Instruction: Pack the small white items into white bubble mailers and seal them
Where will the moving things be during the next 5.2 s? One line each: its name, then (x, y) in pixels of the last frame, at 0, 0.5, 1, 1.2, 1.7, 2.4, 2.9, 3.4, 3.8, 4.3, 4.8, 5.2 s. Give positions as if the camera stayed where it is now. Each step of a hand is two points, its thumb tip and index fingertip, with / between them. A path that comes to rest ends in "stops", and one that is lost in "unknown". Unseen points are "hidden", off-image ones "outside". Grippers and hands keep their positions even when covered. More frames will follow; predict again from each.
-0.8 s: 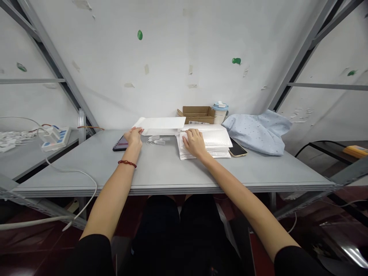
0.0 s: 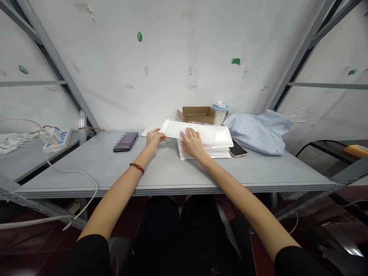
white bubble mailer: (190, 131) (195, 132) (198, 135) (199, 136) (198, 137) (200, 141) stops
left hand: (166, 135)/(162, 129) (172, 143)/(171, 142) (176, 139)/(172, 141) (174, 137)/(171, 139) (178, 144)/(175, 142) (178, 145)/(175, 145) (177, 140)/(171, 146) (168, 131)/(166, 137) (158, 142)/(160, 141) (162, 147)/(164, 143) (161, 130)/(159, 129) (161, 130)/(158, 128)
right hand: (183, 140)/(181, 132) (184, 142)/(181, 130) (182, 143)/(176, 131) (182, 143)/(177, 131) (178, 149)/(175, 133) (178, 153)/(174, 133) (181, 147)/(179, 130) (182, 142)/(184, 130) stops

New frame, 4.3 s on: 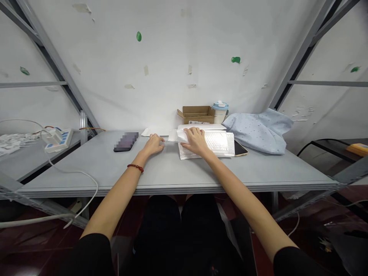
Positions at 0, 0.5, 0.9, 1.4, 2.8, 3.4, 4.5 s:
small white wrapped item: (162, 139) (160, 132) (164, 133) (170, 136) (173, 136) stops
left hand: (163, 146)/(164, 143) (161, 130)/(159, 129) (161, 130)/(158, 128) (172, 137)/(169, 133) (173, 136)/(169, 135) (173, 136)/(170, 136) (174, 139)/(173, 139)

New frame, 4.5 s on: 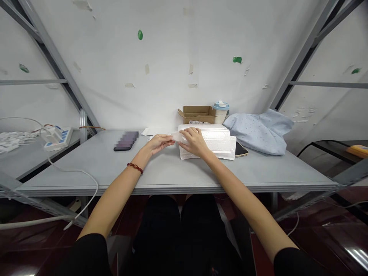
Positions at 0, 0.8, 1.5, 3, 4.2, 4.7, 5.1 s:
white bubble mailer: (204, 140) (199, 138) (197, 138) (204, 136) (199, 137) (196, 138) (196, 133)
small white wrapped item: (175, 138) (169, 134) hidden (166, 128) (170, 138) hidden hidden
left hand: (175, 138)/(173, 139) (174, 137)/(173, 135) (176, 142)/(173, 141) (160, 126)/(159, 126) (178, 140)/(176, 140) (178, 140)/(175, 142) (175, 133)/(172, 135)
right hand: (179, 142)/(179, 133) (185, 141)/(184, 129) (183, 143)/(178, 134) (194, 134)/(192, 125) (185, 142)/(182, 133) (182, 146)/(174, 134) (186, 137)/(176, 133)

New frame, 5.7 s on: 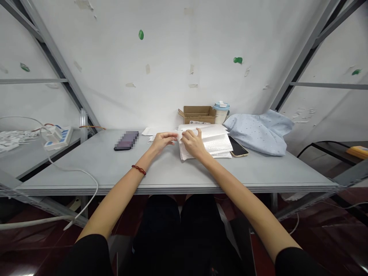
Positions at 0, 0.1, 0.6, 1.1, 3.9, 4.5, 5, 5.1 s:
white bubble mailer: (160, 130) (160, 130) (160, 130) (160, 130) (160, 130) (150, 123) (145, 113) (149, 110)
left hand: (176, 138)/(177, 136) (178, 141)/(179, 136) (177, 139)/(181, 137) (175, 136)/(175, 139) (149, 128)/(149, 133) (133, 127)/(127, 124) (133, 125)/(127, 125) (134, 126)/(129, 127)
right hand: (184, 137)/(180, 140) (185, 137)/(181, 140) (185, 135)/(180, 139) (183, 133)/(182, 127) (187, 135)/(191, 135) stops

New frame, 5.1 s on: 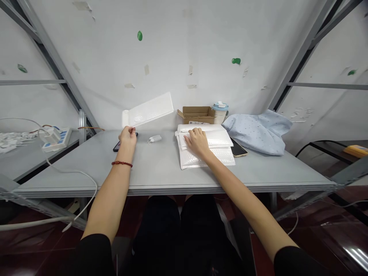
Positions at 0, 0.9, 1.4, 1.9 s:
white bubble mailer: (148, 110) (186, 130) (189, 131) (198, 138)
left hand: (133, 126)/(128, 127) (167, 134)/(165, 127) (167, 134)/(167, 133) (178, 145)/(176, 143)
right hand: (185, 136)/(189, 135) (188, 136)/(182, 128) (188, 137)/(180, 131) (180, 148)/(179, 128)

